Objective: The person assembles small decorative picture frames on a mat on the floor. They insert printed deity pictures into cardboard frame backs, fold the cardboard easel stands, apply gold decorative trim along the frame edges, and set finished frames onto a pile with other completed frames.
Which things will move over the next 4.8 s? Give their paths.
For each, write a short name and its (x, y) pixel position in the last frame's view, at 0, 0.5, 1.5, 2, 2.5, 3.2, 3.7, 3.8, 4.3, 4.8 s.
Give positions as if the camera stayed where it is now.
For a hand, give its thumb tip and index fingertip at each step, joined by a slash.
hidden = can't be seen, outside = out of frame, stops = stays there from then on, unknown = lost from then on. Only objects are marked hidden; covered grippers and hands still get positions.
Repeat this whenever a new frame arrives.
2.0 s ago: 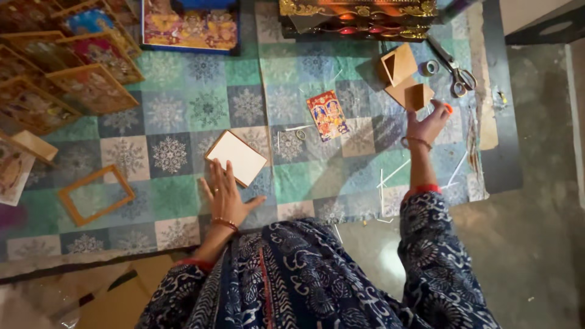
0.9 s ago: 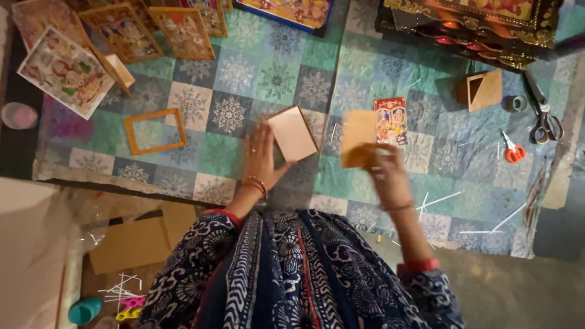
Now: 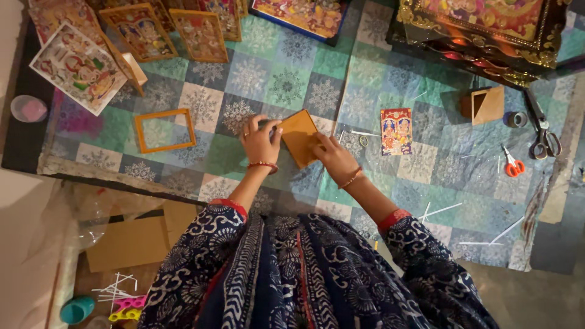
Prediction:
small gold picture frame: (301, 137) (307, 135) (315, 137) (321, 136) (322, 139) (309, 145) (283, 130) (267, 136) (190, 80) (180, 60)
brown frame back with easel stand: (301, 138) (300, 135) (307, 136) (312, 136) (316, 139) (306, 146) hidden hidden hidden hidden
left hand: (282, 128)/(279, 121) (283, 125)/(278, 116) (305, 157)/(297, 141) (310, 158)/(304, 142) (303, 152)/(299, 143) (303, 153)/(300, 147) (264, 140)/(251, 119) (253, 132)/(246, 116) (182, 82)/(175, 78) (169, 58)/(165, 53)
right hand: (322, 156)/(312, 147) (325, 147)/(331, 129) (323, 151)/(324, 142) (325, 152)/(325, 141) (344, 149)/(337, 140) (320, 145)/(328, 131) (306, 133)/(309, 123) (296, 133)/(298, 123) (323, 129)/(326, 114) (380, 148)/(383, 139)

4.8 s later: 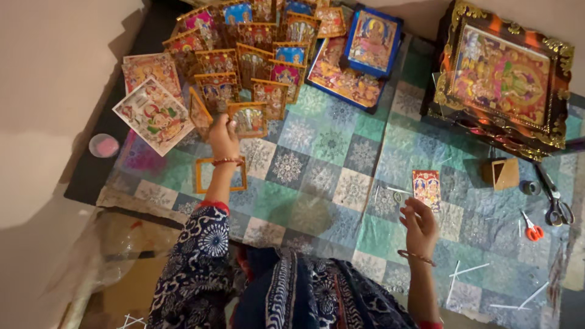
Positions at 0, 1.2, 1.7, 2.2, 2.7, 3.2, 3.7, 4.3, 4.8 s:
small gold picture frame: (220, 175) (243, 176) (353, 197) (347, 202) (352, 200) stops
clear plastic pane: hidden hidden hidden (452, 110) (354, 210) (352, 202) (353, 199) stops
left hand: (232, 116)/(229, 111) (267, 189)/(246, 161) (345, 227)/(363, 194) (336, 233)/(328, 187) (339, 229)/(328, 180) (343, 227)/(334, 168) (344, 198)/(343, 167) (341, 178)/(345, 170) (339, 173)/(341, 170)
right hand: (409, 209)/(410, 201) (378, 217)/(379, 209) (406, 189)/(407, 182) (464, 92)/(459, 96) (365, 217)/(365, 213) (354, 213)/(357, 211) stops

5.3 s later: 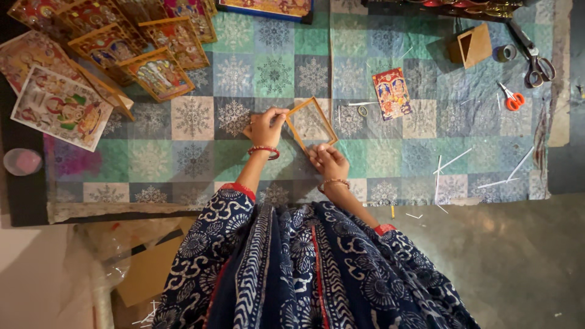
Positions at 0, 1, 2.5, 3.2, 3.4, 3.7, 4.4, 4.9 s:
small gold picture frame: (311, 126) (309, 129) (297, 125) (299, 126) (299, 126) (299, 126) (298, 130) (299, 134)
small red deity print with white back: (391, 94) (391, 94) (311, 129) (300, 126) (298, 124) (298, 124) (297, 131) (299, 134)
left hand: (287, 108)/(289, 105) (292, 111)/(289, 104) (291, 131)/(274, 104) (290, 130)/(277, 104) (289, 131)/(277, 104) (289, 131)/(276, 105) (289, 143)/(271, 113) (290, 146)/(271, 119)
right hand: (320, 140)/(318, 140) (326, 137)/(330, 142) (327, 143)/(321, 139) (315, 145)/(304, 140) (314, 142)/(301, 136) (312, 142)/(299, 135) (393, 89)/(417, 65) (438, 63)/(446, 42)

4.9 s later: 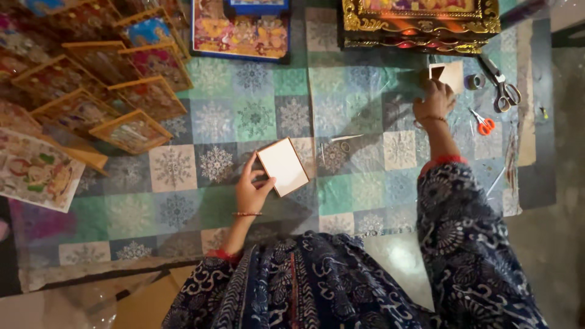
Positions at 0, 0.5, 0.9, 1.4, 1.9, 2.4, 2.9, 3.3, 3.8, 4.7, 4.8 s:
small gold picture frame: (282, 167) (283, 165) (283, 162) (284, 160) (286, 161) (283, 161) (284, 156) (285, 154) (275, 163) (286, 178) (286, 178)
small red deity print with white back: (282, 167) (283, 165) (283, 163) (276, 143) hidden hidden hidden hidden hidden hidden hidden
brown frame back with easel stand: (446, 78) (330, 156) (330, 155) (285, 169) (284, 165) (281, 163) (283, 159) (284, 157) (274, 166) (284, 185) (285, 185)
left hand: (274, 179)/(253, 153) (275, 177)/(255, 150) (275, 173)/(255, 144) (273, 172)/(257, 142) (272, 172)/(257, 143) (275, 167)/(257, 144) (289, 182)/(263, 151) (286, 178)/(270, 156) (254, 152)/(249, 146) (280, 165)/(278, 159) (280, 165)/(279, 160)
right hand: (414, 93)/(420, 73) (347, 173)/(356, 170) (336, 175)/(332, 164) (304, 182)/(298, 173) (304, 181)/(295, 174) (301, 179)/(302, 160) (303, 171)/(301, 166) (301, 170)/(300, 166) (295, 180)/(292, 171) (290, 164)/(289, 161) (290, 165)/(289, 162)

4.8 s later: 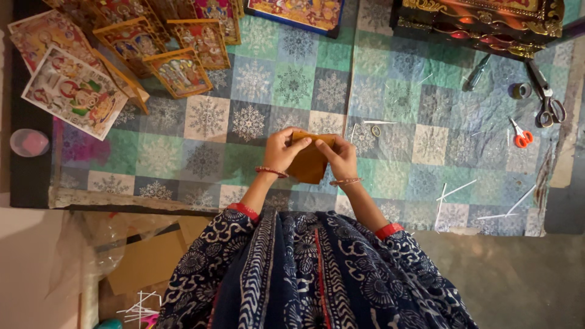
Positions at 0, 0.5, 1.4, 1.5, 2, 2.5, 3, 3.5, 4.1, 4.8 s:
small gold picture frame: (312, 154) (311, 155) (306, 122) (307, 121) (313, 113) (277, 112) (190, 104) (184, 94) (186, 87) (186, 87)
small red deity print with white back: hidden hidden hidden hidden hidden (277, 112) (190, 104) (184, 94) (186, 87) (186, 87)
brown frame back with easel stand: (311, 157) (311, 158) (305, 121) (306, 121) (312, 113) hidden hidden hidden hidden hidden
left hand: (308, 140)/(308, 135) (312, 139)/(311, 134) (296, 136)/(292, 125) (295, 135)/(291, 122) (297, 135)/(290, 113) (271, 118)/(265, 113) (190, 106)/(181, 100) (184, 98)/(173, 93) (177, 105)/(139, 89) (170, 99)/(128, 86)
right hand: (318, 141)/(317, 138) (319, 139)/(318, 134) (335, 141)/(329, 132) (334, 142)/(329, 132) (338, 138)/(337, 128) (295, 161)/(288, 151) (304, 163)/(300, 152) (307, 163)/(301, 153) (329, 157)/(324, 150) (339, 120)/(339, 108)

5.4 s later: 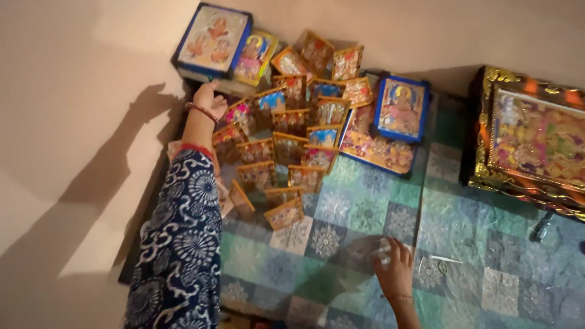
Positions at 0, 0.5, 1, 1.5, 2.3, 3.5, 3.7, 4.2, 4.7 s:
blue-framed silver deity picture: (214, 39) (210, 37) (210, 33) (213, 36) (222, 42) (217, 75) stops
yellow-bordered deity picture: (255, 57) (255, 57) (255, 57) (255, 57) (267, 53) (374, 229) (379, 230) (386, 237) (547, 292)
stack of cardboard sheets: (239, 87) (239, 87) (239, 87) (239, 87) (257, 79) (380, 269) (397, 275) stops
left hand: (219, 73)/(220, 78) (238, 62)/(231, 73) (238, 55)/(235, 73) (237, 62)/(234, 64) (230, 59)/(238, 75) (370, 220)/(351, 205) (373, 227)/(362, 219) (377, 232)/(359, 219) (281, 167)/(265, 152)
right hand: (376, 258)/(390, 238) (376, 259)/(390, 241) (377, 260)/(389, 243) (314, 132)/(315, 117) (261, 60)/(273, 66) (386, 255)/(397, 236) (377, 256)/(402, 238) (401, 244)/(411, 235) (529, 303)/(541, 305)

